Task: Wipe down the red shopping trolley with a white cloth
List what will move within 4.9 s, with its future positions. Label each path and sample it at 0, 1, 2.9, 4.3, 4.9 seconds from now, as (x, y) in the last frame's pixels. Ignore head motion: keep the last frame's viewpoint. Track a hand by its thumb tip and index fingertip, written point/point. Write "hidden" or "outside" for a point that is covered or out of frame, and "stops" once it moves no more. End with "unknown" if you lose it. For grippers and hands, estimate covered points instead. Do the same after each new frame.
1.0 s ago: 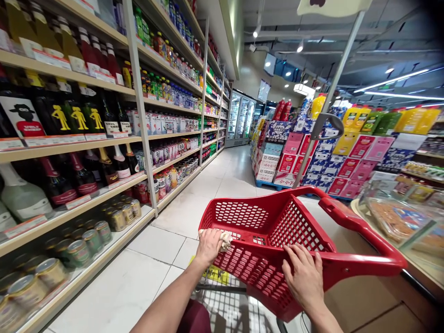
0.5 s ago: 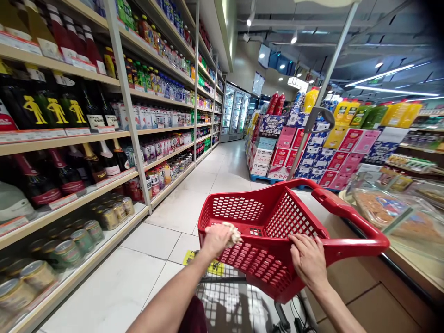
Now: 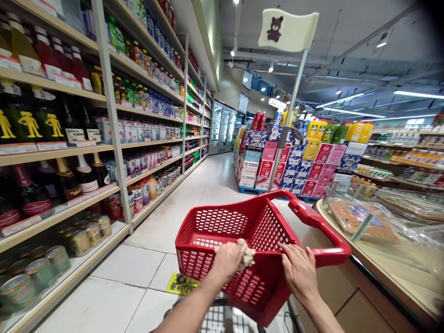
red shopping trolley: (239, 245) (230, 242) (239, 245) (251, 234) (246, 242)
white cloth: (244, 254) (289, 248) (214, 246) (231, 281) (225, 272)
left hand: (241, 250)/(240, 251) (283, 249)/(286, 243) (208, 244)/(210, 245) (224, 285)/(231, 275) (225, 271)/(226, 270)
right hand: (283, 255)/(278, 246) (309, 252)/(305, 238) (256, 255)/(254, 245) (252, 265)/(250, 253) (265, 269)/(266, 256)

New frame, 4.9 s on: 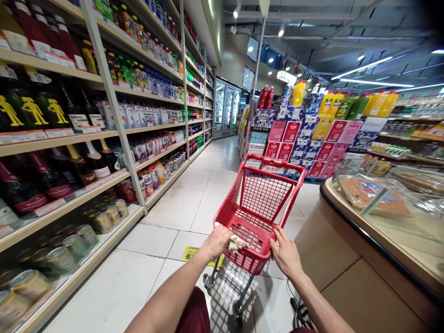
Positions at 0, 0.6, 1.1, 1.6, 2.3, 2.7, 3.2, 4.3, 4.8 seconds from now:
red shopping trolley: (255, 217) (257, 216) (261, 218) (261, 215) (263, 215) (264, 213) (266, 213) (268, 213) (270, 218)
white cloth: (235, 243) (273, 257) (247, 244) (274, 257) (253, 244) (252, 242) (270, 249) (239, 237) (249, 246)
left hand: (235, 242)/(236, 242) (258, 254)/(255, 252) (252, 247)/(252, 247) (262, 253)/(264, 250) (257, 247)/(256, 246) (257, 247)/(258, 244) (262, 249)/(266, 246) (228, 236)/(238, 227) (232, 248)/(246, 236)
right hand: (273, 240)/(273, 229) (284, 246)/(281, 230) (290, 249)/(289, 232) (292, 251)/(292, 235) (294, 251)/(293, 237) (296, 254)/(295, 238) (293, 254)/(296, 242) (246, 239)/(242, 229) (258, 252)/(252, 239)

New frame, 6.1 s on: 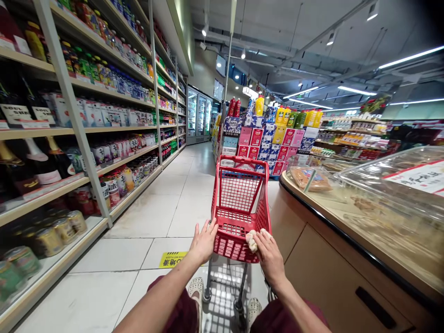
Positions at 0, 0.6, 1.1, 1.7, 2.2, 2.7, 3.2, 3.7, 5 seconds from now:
white cloth: (252, 240) (236, 238) (235, 239) (232, 239) (244, 242) (257, 245) (259, 244) (269, 236) (230, 239)
left hand: (208, 243)/(218, 225) (211, 251)/(221, 227) (213, 253)/(220, 228) (214, 254)/(220, 228) (213, 254)/(220, 228) (214, 254)/(220, 229) (214, 255)/(220, 229) (213, 255)/(220, 229) (205, 251)/(218, 230)
right hand: (254, 245)/(249, 234) (238, 240)/(235, 233) (240, 246)/(234, 235) (243, 248)/(235, 237) (252, 252)/(244, 238) (257, 253)/(252, 237) (259, 254)/(254, 238) (270, 248)/(268, 234) (245, 251)/(234, 236)

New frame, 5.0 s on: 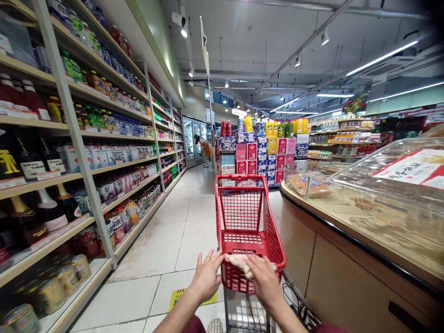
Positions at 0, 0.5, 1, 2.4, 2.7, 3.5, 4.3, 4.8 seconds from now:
red shopping trolley: (247, 233) (248, 230) (248, 224) (246, 234) (244, 238) (221, 247) (224, 250) (228, 260)
white cloth: (239, 264) (250, 270) (267, 282) (268, 266) (268, 267) (278, 258) (255, 249) (219, 251)
left hand: (215, 281)/(226, 255) (226, 284)/(231, 259) (226, 283)/(233, 259) (230, 282)/(235, 261) (238, 272)/(242, 271) (214, 271)/(228, 246) (183, 263)/(193, 243) (158, 256)/(168, 230)

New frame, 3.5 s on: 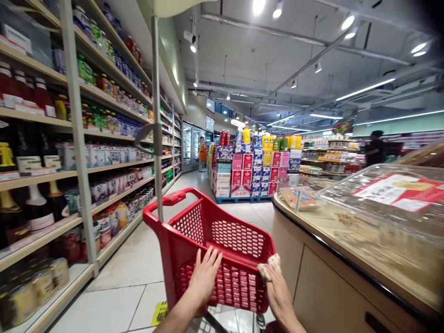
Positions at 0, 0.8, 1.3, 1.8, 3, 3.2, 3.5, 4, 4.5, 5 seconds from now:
red shopping trolley: (215, 254) (218, 257) (221, 266) (222, 267) (225, 259) (223, 261) (224, 261) (221, 257) (221, 256) (225, 259)
white cloth: (269, 267) (248, 258) (213, 257) (208, 261) (234, 260) (250, 263) (262, 260) (273, 258) (268, 258) (249, 259)
left hand: (207, 277)/(222, 253) (178, 267)/(189, 248) (155, 258)/(167, 233) (147, 273)/(162, 242) (197, 276)/(205, 250) (206, 277)/(211, 252) (206, 280)/(213, 253) (218, 284)/(224, 257) (229, 285)/(236, 258) (206, 280)/(212, 254)
right hand: (269, 278)/(262, 267) (245, 266)/(238, 255) (212, 265)/(206, 251) (210, 266)/(202, 250) (236, 270)/(228, 253) (237, 267)/(230, 251) (253, 273)/(247, 255) (262, 270)/(257, 253) (263, 273)/(256, 255) (256, 272)/(248, 256)

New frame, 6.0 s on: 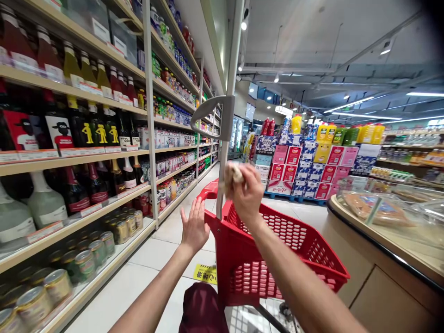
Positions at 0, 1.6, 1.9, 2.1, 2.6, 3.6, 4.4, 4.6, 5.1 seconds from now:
red shopping trolley: (271, 254) (265, 255) (268, 256) (270, 251) (277, 250) (268, 239) (263, 237) stops
white cloth: (232, 178) (213, 205) (220, 218) (225, 227) (243, 230) (289, 278) (333, 277) (344, 278) (349, 281)
left hand: (203, 226)/(205, 204) (199, 232)/(206, 210) (199, 234)/(205, 213) (199, 237)/(205, 216) (222, 243)/(228, 223) (265, 259)/(273, 242) (284, 260)/(294, 246) (280, 255)/(289, 241) (271, 258)/(280, 243)
right hand: (234, 178)/(230, 166) (213, 211)/(207, 207) unknown

